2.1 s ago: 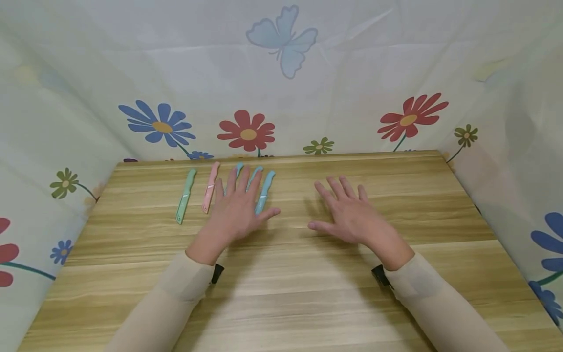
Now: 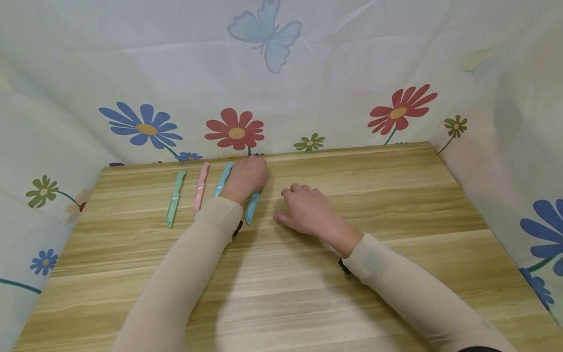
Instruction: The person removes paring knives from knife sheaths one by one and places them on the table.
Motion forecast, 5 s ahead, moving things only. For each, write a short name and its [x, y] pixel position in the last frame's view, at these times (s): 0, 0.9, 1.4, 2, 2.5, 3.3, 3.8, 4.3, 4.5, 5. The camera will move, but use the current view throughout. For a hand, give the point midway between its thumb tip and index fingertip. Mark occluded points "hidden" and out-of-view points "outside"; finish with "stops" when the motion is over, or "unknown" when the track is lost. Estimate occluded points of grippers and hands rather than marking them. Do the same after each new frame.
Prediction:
blue-handled paring knife: hidden [262, 194] [264, 194] [264, 193] [268, 187] [273, 182] [277, 187] stops
blue knife sheath: [252, 209] [265, 211] [270, 210] [270, 207] [278, 201] [291, 194] [298, 194] stops
right hand: [275, 206] [268, 214] [267, 215] [270, 215] [279, 208] [292, 201] [298, 196] [298, 193] stops

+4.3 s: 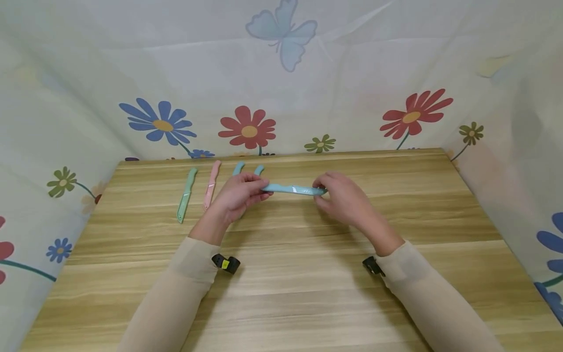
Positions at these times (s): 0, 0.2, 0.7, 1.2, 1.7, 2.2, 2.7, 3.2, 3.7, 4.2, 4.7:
blue-handled paring knife: [287, 189] [287, 189] [288, 190] [288, 191] [289, 191] [289, 191] [290, 189] [290, 191] [292, 194] [294, 198] [294, 199]
left hand: [262, 180] [261, 182] [262, 184] [265, 183] [278, 184] [283, 190] [281, 190] [281, 192] [282, 195] stops
right hand: [308, 193] [309, 193] [309, 191] [309, 191] [308, 192] [308, 191] [308, 190] [308, 191] [302, 192] [297, 198] [299, 198]

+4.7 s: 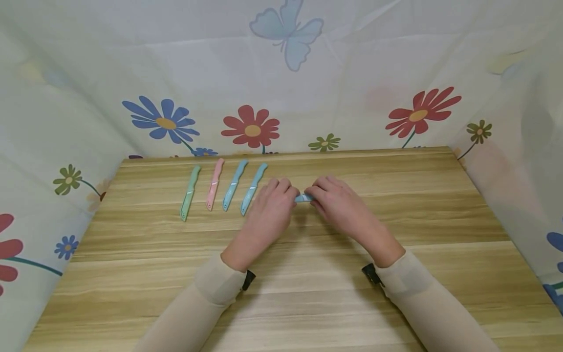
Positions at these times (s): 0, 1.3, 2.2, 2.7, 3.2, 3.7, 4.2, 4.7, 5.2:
blue-handled paring knife: [298, 198] [298, 197] [297, 195] [296, 194] [295, 193] [293, 193] [292, 191] stops
blue knife sheath: [309, 198] [312, 196] [313, 195] [313, 194] [314, 193] [316, 192] [318, 190] [319, 189] [323, 187]
left hand: [289, 198] [287, 198] [284, 197] [283, 195] [281, 195] [279, 194] [278, 192] stops
right hand: [303, 198] [304, 197] [306, 196] [307, 195] [308, 195] [308, 193] [311, 191] [313, 190] [316, 189]

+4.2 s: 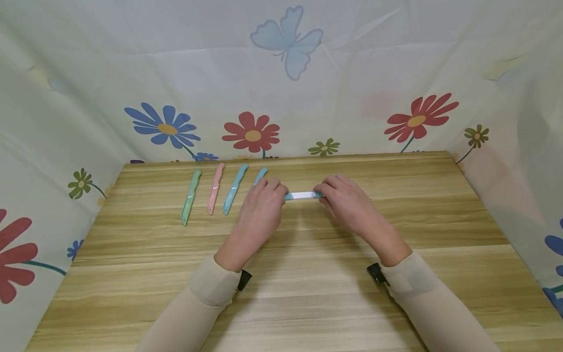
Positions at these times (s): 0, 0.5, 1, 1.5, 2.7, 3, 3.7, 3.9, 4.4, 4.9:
blue-handled paring knife: [292, 196] [290, 195] [288, 198] [288, 197] [332, 209] [345, 209] [355, 197] [356, 197] [359, 201] [361, 219]
blue knife sheath: [318, 195] [319, 193] [323, 196] [333, 193] [359, 202] [364, 206] [371, 222] stops
left hand: [278, 197] [277, 196] [275, 194] [275, 195] [322, 207] [333, 208] [345, 208] stops
right hand: [310, 196] [313, 194] [316, 193] [325, 190] [351, 196] [355, 197] [358, 206] stops

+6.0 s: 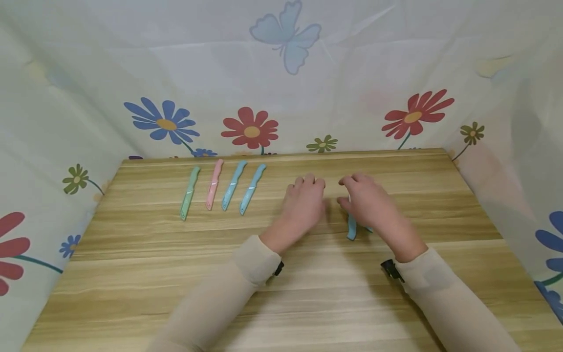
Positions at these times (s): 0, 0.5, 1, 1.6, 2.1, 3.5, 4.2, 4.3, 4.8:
blue-handled paring knife: [254, 183] [254, 183] hidden hidden hidden [266, 190] [269, 183] [271, 182] [274, 175]
blue knife sheath: [246, 201] [246, 201] [246, 201] [246, 201] [251, 200] [271, 205] [277, 198] [279, 197] [288, 190]
left hand: [317, 194] [287, 187] [260, 171] [258, 168] [258, 167] [255, 172] [255, 170] [257, 168] [260, 160]
right hand: [333, 192] [319, 196] [303, 200] [291, 204] [287, 205] [273, 212] [281, 206] [282, 204] [291, 198]

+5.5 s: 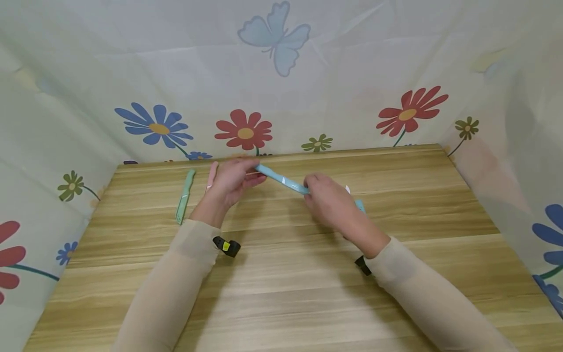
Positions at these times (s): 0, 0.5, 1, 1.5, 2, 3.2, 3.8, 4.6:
blue-handled paring knife: [277, 177] [279, 180] [280, 187] [283, 188] [284, 187] [283, 191] stops
left hand: [257, 162] [253, 170] [253, 182] [254, 185] [255, 181] [274, 190] [274, 193] [274, 196]

